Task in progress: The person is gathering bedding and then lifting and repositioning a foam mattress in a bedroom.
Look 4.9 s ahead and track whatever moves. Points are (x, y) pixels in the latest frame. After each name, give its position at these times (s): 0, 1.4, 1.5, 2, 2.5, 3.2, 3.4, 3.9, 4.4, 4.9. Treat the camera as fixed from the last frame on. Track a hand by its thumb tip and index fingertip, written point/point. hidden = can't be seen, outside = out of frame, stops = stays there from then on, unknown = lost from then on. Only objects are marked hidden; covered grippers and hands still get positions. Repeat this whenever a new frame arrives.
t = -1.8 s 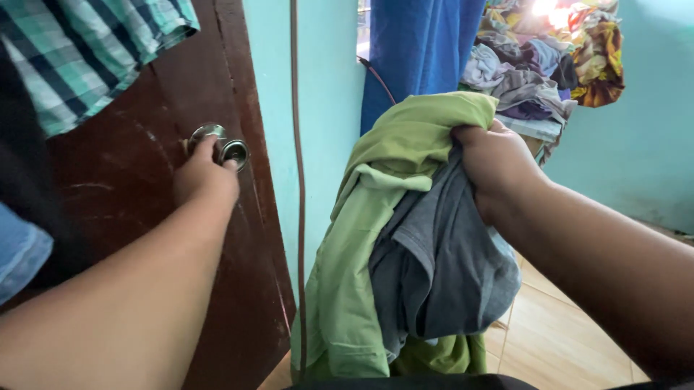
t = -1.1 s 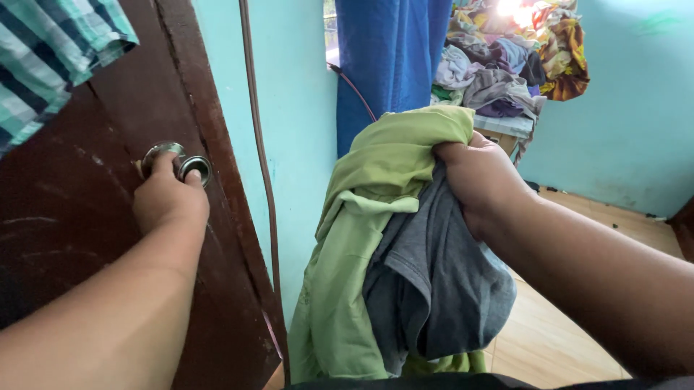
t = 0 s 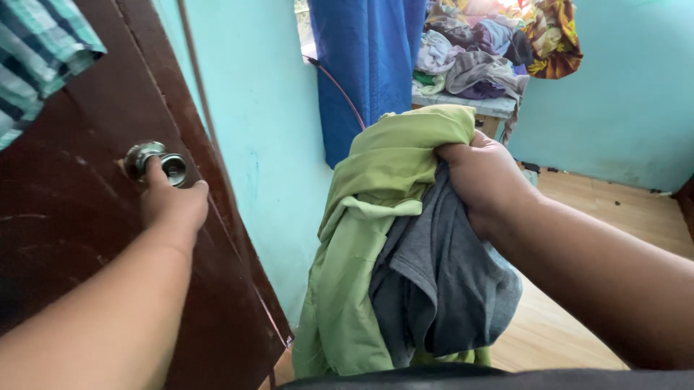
dark brown wooden door: (98, 200) (162, 157) (172, 169) (234, 189) (234, 189) (234, 189) (234, 189) hidden hidden hidden
bundle of green and grey bedding: (401, 244) (427, 203) (437, 200) (481, 184) (508, 181) (536, 186) (575, 187) outside outside hidden
left hand: (204, 187)/(151, 156) (227, 116)/(196, 120) (231, 116)/(205, 120) (286, 83)/(276, 103) (402, 64)/(385, 70) (537, 176)/(528, 157) (571, 171)/(572, 165) outside outside unknown
right hand: (435, 138)/(424, 127) (462, 107)/(449, 97) (469, 105)/(457, 95) (527, 84)/(511, 72) (565, 85)/(549, 77) (595, 84)/(576, 76) (644, 82)/(623, 73) outside outside unknown

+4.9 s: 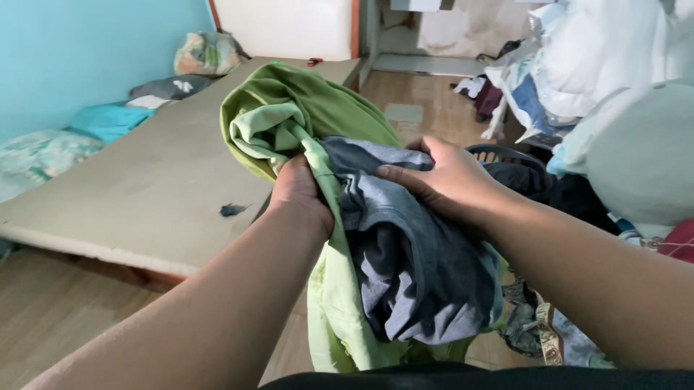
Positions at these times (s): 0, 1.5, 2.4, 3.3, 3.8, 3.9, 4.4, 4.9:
bundle of green and grey bedding: (374, 222) outside outside hidden hidden hidden hidden hidden
left hand: (321, 136)/(347, 139) outside (628, 104)/(608, 111) (391, 127)/(366, 136) (249, 166)/(232, 180) (236, 161)/(216, 175) (140, 151)/(124, 167) outside
right hand: (380, 173)/(404, 156) outside (693, 119)/outside (414, 140)/(417, 93) (284, 162)/(273, 122) (267, 154)/(255, 116) (171, 151)/(156, 115) outside

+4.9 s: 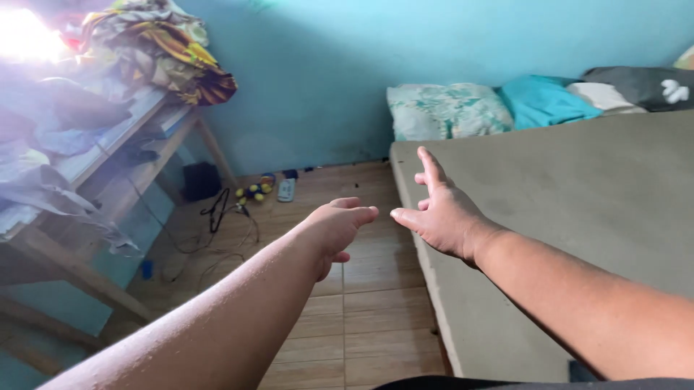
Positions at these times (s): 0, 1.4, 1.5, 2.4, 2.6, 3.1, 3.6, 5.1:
left hand: (374, 211)/(355, 202) (375, 46)/(375, 47) (380, 42)/(380, 46) (394, 44)/(398, 48) (391, 52)/(397, 49) (387, 45)/(394, 41) (398, 47)/(408, 48) (424, 84)/(425, 89)
right hand: (390, 214)/(425, 147) (383, 50)/(409, 26) (390, 46)/(417, 24) (401, 41)/(431, 27) (398, 42)/(425, 28) (386, 31)/(413, 15) (398, 36)/(427, 23) (430, 52)/(458, 44)

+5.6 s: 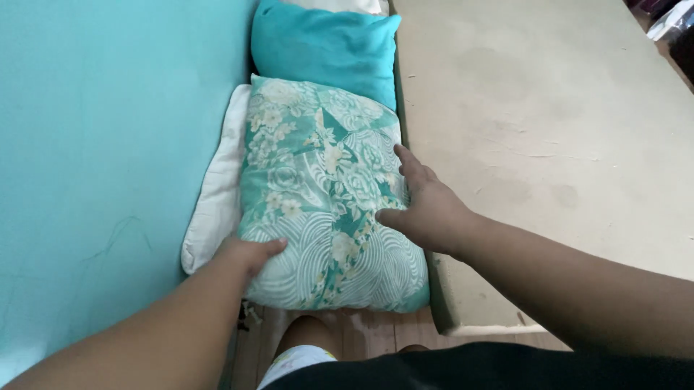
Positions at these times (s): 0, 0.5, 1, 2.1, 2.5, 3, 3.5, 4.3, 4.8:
teal floral pillow: (325, 195) (376, 194) (630, 258) outside outside outside outside outside outside
left hand: (286, 242)/(261, 238) (382, 168)/(352, 176) (676, 98)/(618, 137) outside outside outside outside outside outside
right hand: (380, 220)/(404, 144) (406, 277)/(434, 176) (636, 246)/(677, 172) outside outside outside outside outside outside

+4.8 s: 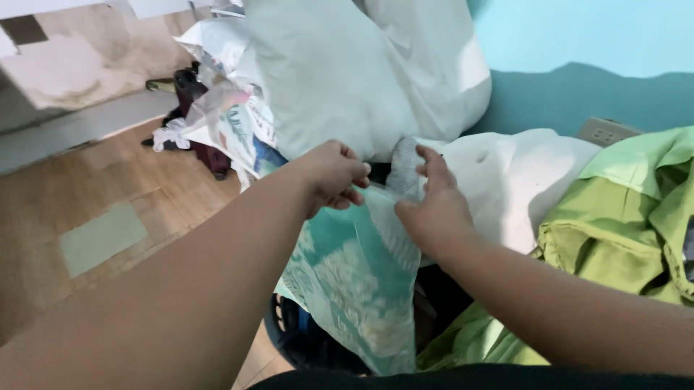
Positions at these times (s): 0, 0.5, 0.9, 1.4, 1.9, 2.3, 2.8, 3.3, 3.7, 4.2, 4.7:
teal floral pillow: (358, 276) (315, 224) (315, 224) hidden hidden hidden hidden hidden hidden hidden hidden
left hand: (367, 168)/(357, 170) (259, 159)/(236, 160) (97, 221)/(50, 209) outside outside outside outside outside outside outside outside
right hand: (401, 205)/(421, 146) (296, 163)/(291, 120) (146, 221)/(129, 171) outside outside outside outside outside outside outside outside

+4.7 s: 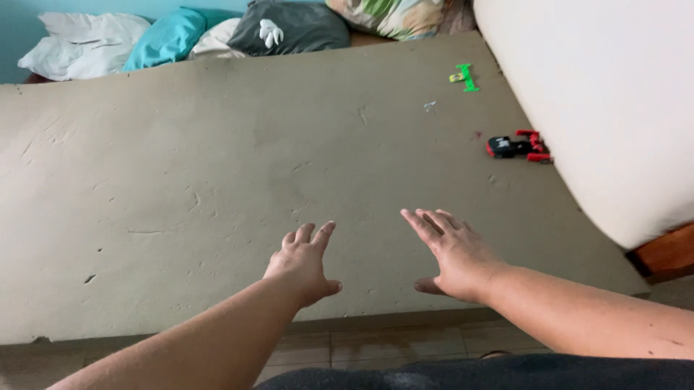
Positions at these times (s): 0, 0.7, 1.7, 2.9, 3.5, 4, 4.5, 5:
beige foam mattress: (271, 190) (258, 186) (107, 263) outside hidden outside hidden outside
left hand: (338, 290)/(328, 223) (296, 335)/(291, 264) (126, 388)/(139, 330) outside unknown
right hand: (416, 289)/(406, 212) (424, 287)/(415, 279) (322, 347)/(317, 332) outside unknown

